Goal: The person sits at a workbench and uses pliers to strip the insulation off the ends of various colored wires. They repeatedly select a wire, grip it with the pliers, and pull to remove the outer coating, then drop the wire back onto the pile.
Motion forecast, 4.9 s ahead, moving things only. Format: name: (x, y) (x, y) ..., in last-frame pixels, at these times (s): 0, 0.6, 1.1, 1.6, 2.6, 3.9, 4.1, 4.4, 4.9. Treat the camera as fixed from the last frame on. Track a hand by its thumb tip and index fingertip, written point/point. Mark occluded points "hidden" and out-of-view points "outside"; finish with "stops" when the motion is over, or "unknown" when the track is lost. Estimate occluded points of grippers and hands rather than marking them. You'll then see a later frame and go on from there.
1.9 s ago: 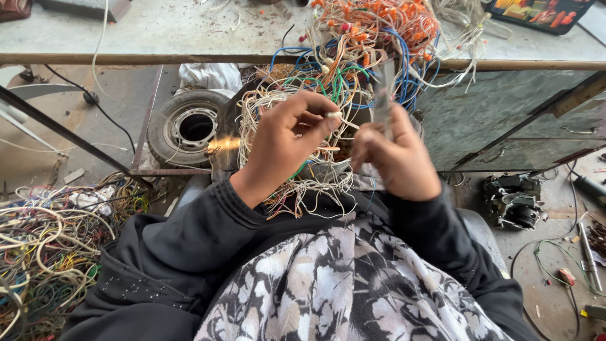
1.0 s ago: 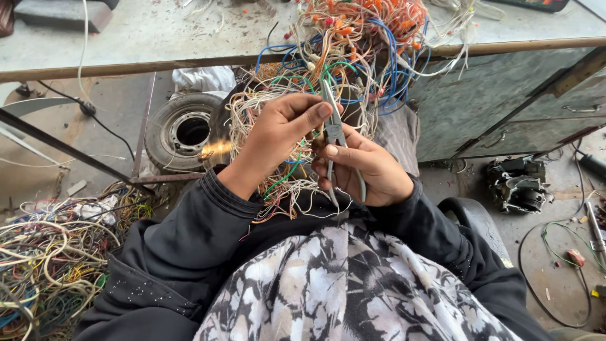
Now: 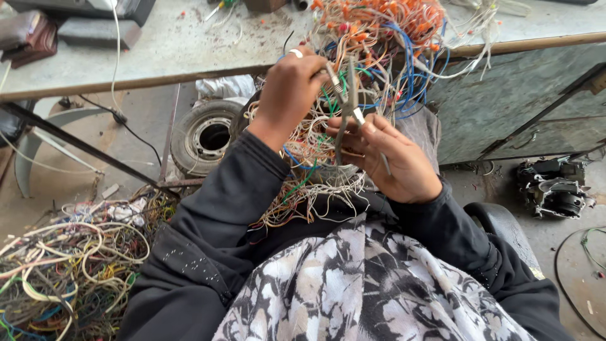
grey metal long-nose pliers: (349, 110) (340, 114) (323, 112) (319, 110) (326, 113) (325, 164) (321, 188) stops
cream and orange wire end with connector: (320, 78) (319, 78) (308, 95) (307, 101) (315, 107) hidden hidden hidden hidden
left hand: (330, 73)/(327, 61) (317, 82)/(312, 75) (304, 101)/(300, 91) (303, 106)/(301, 96) (316, 113)/(310, 103) (350, 132)/(347, 123) (365, 143)/(378, 135) (372, 116)/(373, 107) (341, 112)/(341, 102)
right hand: (373, 125)/(349, 119) (362, 126)/(340, 124) (342, 119)/(325, 119) (336, 119)/(321, 120) (330, 125)/(321, 144) (335, 188)/(322, 190) (333, 209)/(321, 214) stops

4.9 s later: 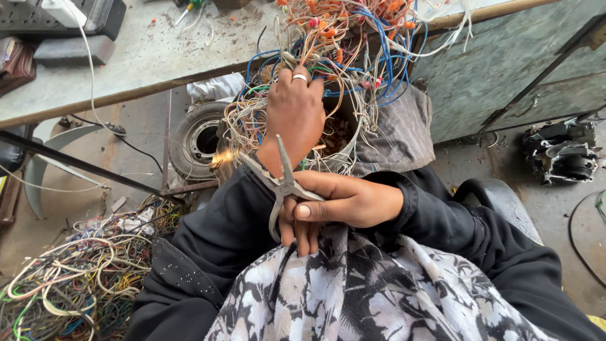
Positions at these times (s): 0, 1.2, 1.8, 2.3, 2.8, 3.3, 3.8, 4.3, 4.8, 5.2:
grey metal long-nose pliers: (286, 188) (288, 152) (298, 134) (292, 136) (291, 137) (294, 138) (299, 137) (290, 133) (283, 134) (289, 134)
white wire end with connector: hidden (257, 85) (281, 134) (274, 134) (268, 132) (275, 140) (282, 146) (272, 140) (265, 134) (269, 138)
left hand: (315, 104)/(313, 94) (255, 88)/(249, 76) (281, 141)/(278, 130) (272, 140)/(271, 130) (266, 137)/(264, 128) (272, 145)/(270, 132) (280, 152)/(275, 140) (271, 144)/(266, 135) (265, 140)/(259, 133) (269, 143)/(260, 136)
right hand: (301, 207)/(294, 215) (298, 162)/(269, 156) (304, 153)/(283, 137) (301, 163)/(284, 144) (299, 170)/(281, 143) (300, 163)/(284, 144) (296, 162)/(298, 165) (297, 153)/(289, 159) (294, 161)/(278, 152) (310, 175)/(285, 146)

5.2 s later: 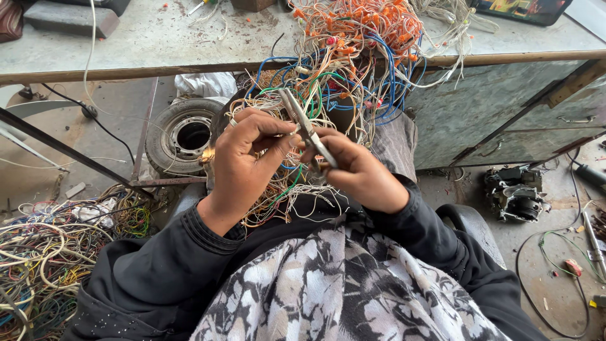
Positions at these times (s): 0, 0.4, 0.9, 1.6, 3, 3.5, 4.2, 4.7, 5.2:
grey metal long-nose pliers: (309, 134) (311, 135) (313, 137) (313, 136) (394, 108) (483, 92) (445, 92) (445, 84) (470, 74)
left hand: (295, 138)/(289, 130) (300, 141)/(296, 133) (303, 144)/(296, 137) (300, 139)/(293, 130) (310, 131)/(305, 117) (345, 139)/(345, 138) (359, 95)/(354, 94) (357, 110)/(355, 93) (359, 109)/(358, 90)
right hand: (323, 175)/(303, 145) (329, 179)/(307, 146) (320, 154)/(318, 149) (311, 157)/(313, 149) (403, 130)/(383, 128) (491, 119)/(468, 110) (449, 113)/(430, 105) (448, 108)/(431, 97) (473, 97)/(457, 96)

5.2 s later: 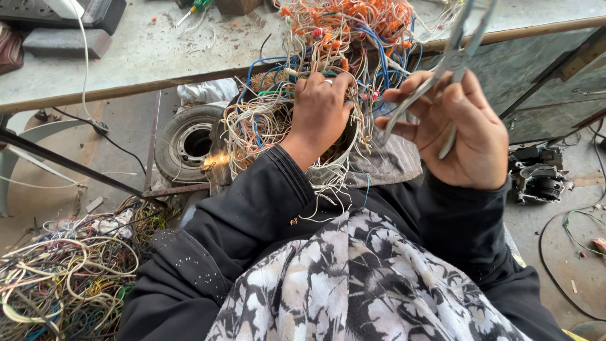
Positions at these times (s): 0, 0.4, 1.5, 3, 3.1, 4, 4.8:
grey metal long-nose pliers: (454, 62) (398, 83) (309, 130) (314, 119) (314, 120) (314, 122) (323, 113)
orange wire end: hidden hidden (293, 71) (300, 108) (300, 108) (303, 115) (311, 126)
left hand: (351, 105)/(348, 86) (349, 101)/(351, 88) (284, 77)/(283, 70) (297, 110)/(292, 111) (298, 110)/(292, 111) (303, 115)/(295, 111) (310, 131)/(301, 126)
right hand: (459, 86)/(442, 86) (406, 103)/(384, 94) (323, 172)/(308, 146) (330, 124)/(331, 145) (331, 124)/(332, 145) (331, 129)/(313, 136) (336, 137)/(318, 134)

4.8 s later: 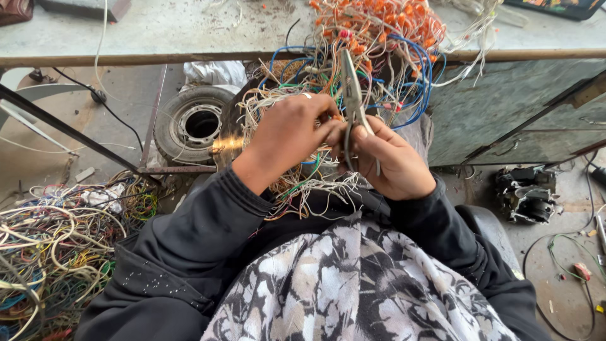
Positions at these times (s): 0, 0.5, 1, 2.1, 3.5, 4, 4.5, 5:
grey metal long-nose pliers: (354, 106) (454, 117) (546, 92) (334, 129) (342, 114) (347, 112) (348, 119) (356, 112)
cream wire end with connector: hidden hidden hidden (309, 67) (341, 108) (343, 107) (348, 113) (350, 106)
left hand: (336, 123)/(327, 117) (350, 121)/(350, 110) (391, 164)/(385, 160) (306, 69)/(304, 56) (335, 110)/(337, 99) (339, 108)/(341, 98) (340, 116)/(347, 103) (344, 108)/(347, 95)
right hand: (365, 132)/(346, 127) (470, 142)/(444, 129) (549, 133)/(516, 124) (346, 155)/(326, 138) (359, 121)/(327, 144) (353, 126)/(341, 150) (349, 129)/(332, 148) (344, 134)/(341, 143)

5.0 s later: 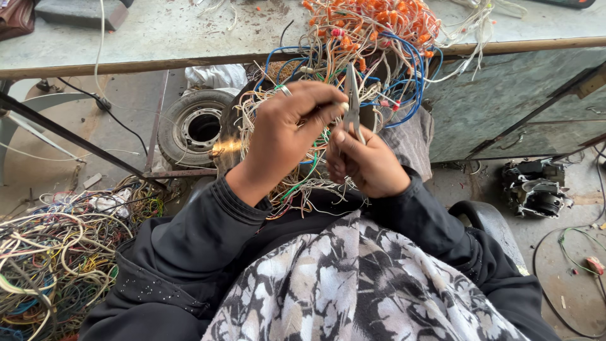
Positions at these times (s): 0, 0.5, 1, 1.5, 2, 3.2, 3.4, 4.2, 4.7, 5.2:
grey metal long-nose pliers: (352, 112) (380, 100) (440, 86) (379, 103) (345, 114) (340, 121) (335, 122) (333, 133) (335, 129) (338, 132)
white wire end with connector: hidden hidden hidden hidden (311, 85) (311, 74) (307, 70) (321, 129) (322, 127) (326, 132)
left hand: (339, 108)/(340, 95) (345, 136)/(349, 127) (307, 85)/(314, 79) (313, 80)/(310, 71) (316, 100)/(306, 82) (311, 77)/(300, 73) (309, 74)/(300, 67) (317, 136)/(320, 125) (320, 135)/(318, 125) (325, 136)/(322, 124)
right hand: (341, 134)/(339, 143) (387, 116)/(380, 116) (442, 112)/(428, 109) (389, 123)/(378, 120) (357, 132)/(342, 130) (351, 141)/(333, 132) (345, 155)/(330, 139) (346, 164)/(324, 146) (339, 147)/(332, 140) (334, 153)/(326, 145)

